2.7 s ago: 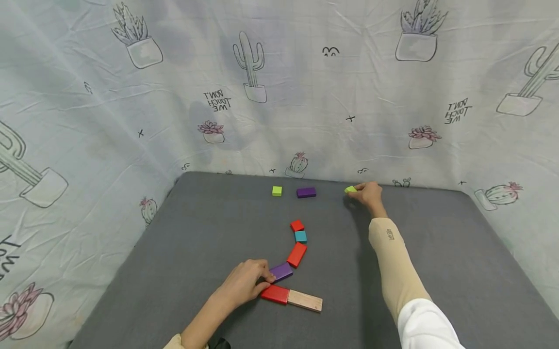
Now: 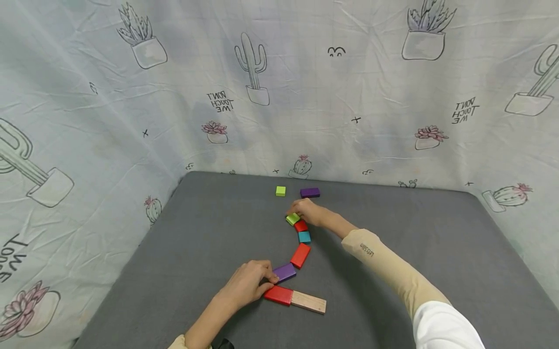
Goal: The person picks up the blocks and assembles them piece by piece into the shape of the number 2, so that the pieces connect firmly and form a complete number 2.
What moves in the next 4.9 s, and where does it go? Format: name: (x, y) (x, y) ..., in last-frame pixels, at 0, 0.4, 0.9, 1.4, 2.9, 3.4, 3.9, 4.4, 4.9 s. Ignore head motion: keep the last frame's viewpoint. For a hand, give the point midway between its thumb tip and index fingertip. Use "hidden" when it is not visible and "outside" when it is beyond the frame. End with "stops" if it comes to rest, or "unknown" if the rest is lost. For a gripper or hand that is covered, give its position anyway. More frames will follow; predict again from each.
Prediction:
dark purple rectangular block: (310, 193) (310, 193) (310, 193) (306, 193) (279, 202) (273, 219) stops
right hand: (289, 215) (297, 205) (290, 220) (298, 197) (280, 203) (272, 221) (273, 223) (275, 222) (275, 195)

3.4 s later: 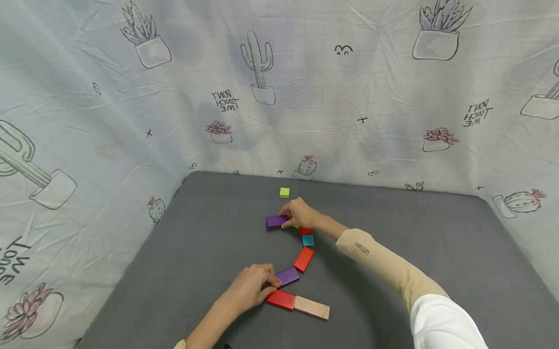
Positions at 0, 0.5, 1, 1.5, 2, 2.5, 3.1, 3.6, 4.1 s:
lime green square block: (285, 192) (285, 192) (285, 192) (285, 193) (287, 196) (290, 190) (267, 199) (261, 220) hidden
right hand: (276, 223) (278, 225) (279, 224) (279, 197) (282, 198) (284, 191) (262, 202) (258, 223) unknown

